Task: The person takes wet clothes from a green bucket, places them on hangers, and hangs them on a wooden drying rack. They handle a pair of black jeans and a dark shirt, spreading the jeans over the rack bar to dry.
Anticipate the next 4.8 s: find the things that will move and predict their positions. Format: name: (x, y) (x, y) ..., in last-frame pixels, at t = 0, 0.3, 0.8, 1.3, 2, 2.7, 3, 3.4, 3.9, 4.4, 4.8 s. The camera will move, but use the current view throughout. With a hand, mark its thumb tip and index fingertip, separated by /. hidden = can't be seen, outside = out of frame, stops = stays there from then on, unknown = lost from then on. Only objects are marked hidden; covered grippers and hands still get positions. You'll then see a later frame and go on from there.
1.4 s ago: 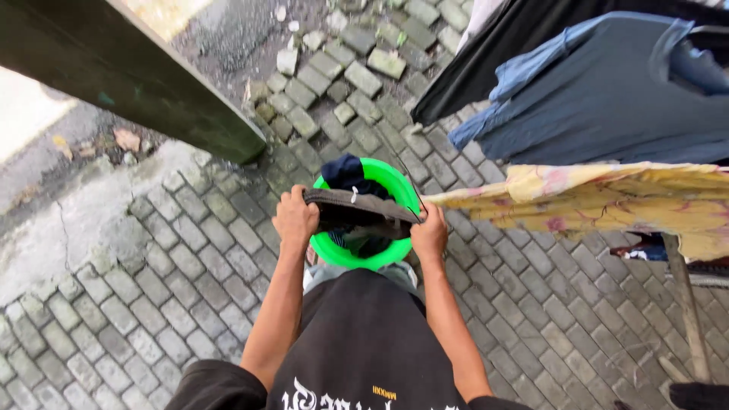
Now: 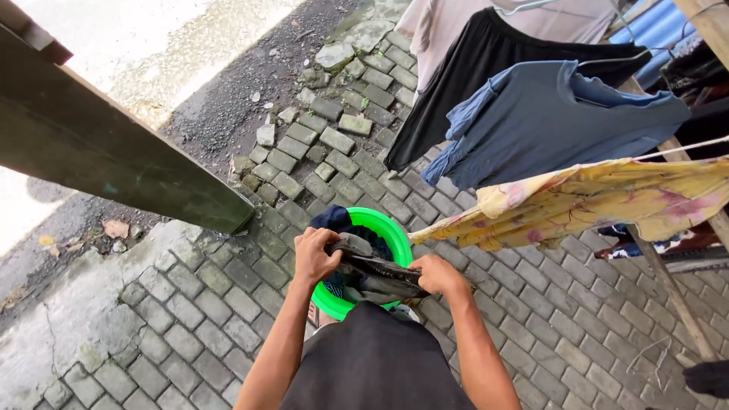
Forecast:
dark brown shorts: (374, 273) (381, 278) (383, 264) (381, 257) (374, 254) (372, 234) (372, 234) (375, 236) (403, 285) (474, 368) outside
black wire hanger: hidden hidden (377, 234) (376, 234) (367, 220) (367, 197) (365, 197) (375, 212) (423, 273) (483, 337) (656, 401)
left hand: (340, 251)/(340, 241) (360, 256)/(347, 253) (329, 238)/(309, 250) (328, 235)/(308, 250) (319, 227)/(297, 235) (315, 208)/(291, 217) (316, 203)/(293, 205) (313, 222)/(289, 220) (360, 248)/(338, 244) (463, 287)/(448, 270) (626, 378)/(643, 350)
right hand: (428, 278)/(409, 267) (433, 277)/(408, 266) (468, 248)/(452, 236) (435, 235)/(428, 222) (413, 234)/(417, 212) (438, 216)/(439, 194) (427, 214)/(446, 212) (439, 224)/(458, 220) (462, 300)/(466, 300) outside outside

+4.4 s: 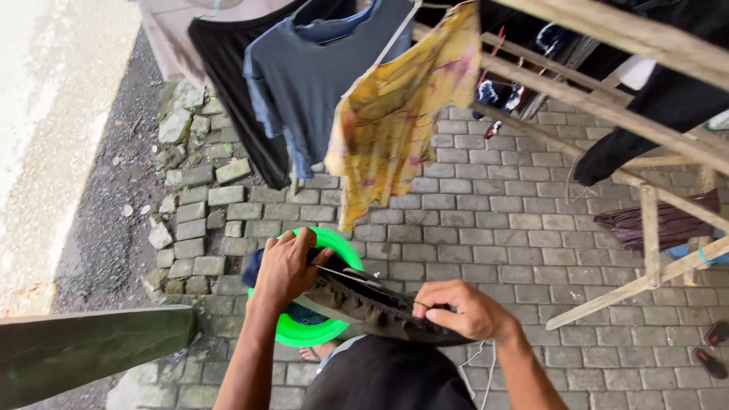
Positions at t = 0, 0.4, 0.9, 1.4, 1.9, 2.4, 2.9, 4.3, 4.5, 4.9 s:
dark brown shorts: (370, 310) (498, 256) (532, 180) (479, 141) (462, 113) (461, 110) (461, 106) (458, 119) (451, 126) (466, 118)
black wire hanger: (362, 280) (519, 226) (543, 153) (492, 107) (499, 27) (489, 36) (484, 41) (511, 47) stops
left hand: (330, 252)/(310, 248) (471, 229)/(467, 200) (515, 209)/(518, 172) (465, 137)/(473, 134) (442, 71)/(417, 67) (448, 92)/(424, 106) (428, 95)/(410, 102) (499, 123)/(499, 113) (486, 135)/(487, 127) (473, 122)/(476, 128)
right hand: (426, 314)/(422, 321) (526, 284)/(518, 291) (518, 228)/(503, 210) (498, 117)/(505, 113) (498, 45)/(513, 50) (485, 54)/(497, 56) (494, 47)/(504, 49) (481, 140)/(479, 139) (476, 168)/(477, 169) (515, 161)/(516, 169)

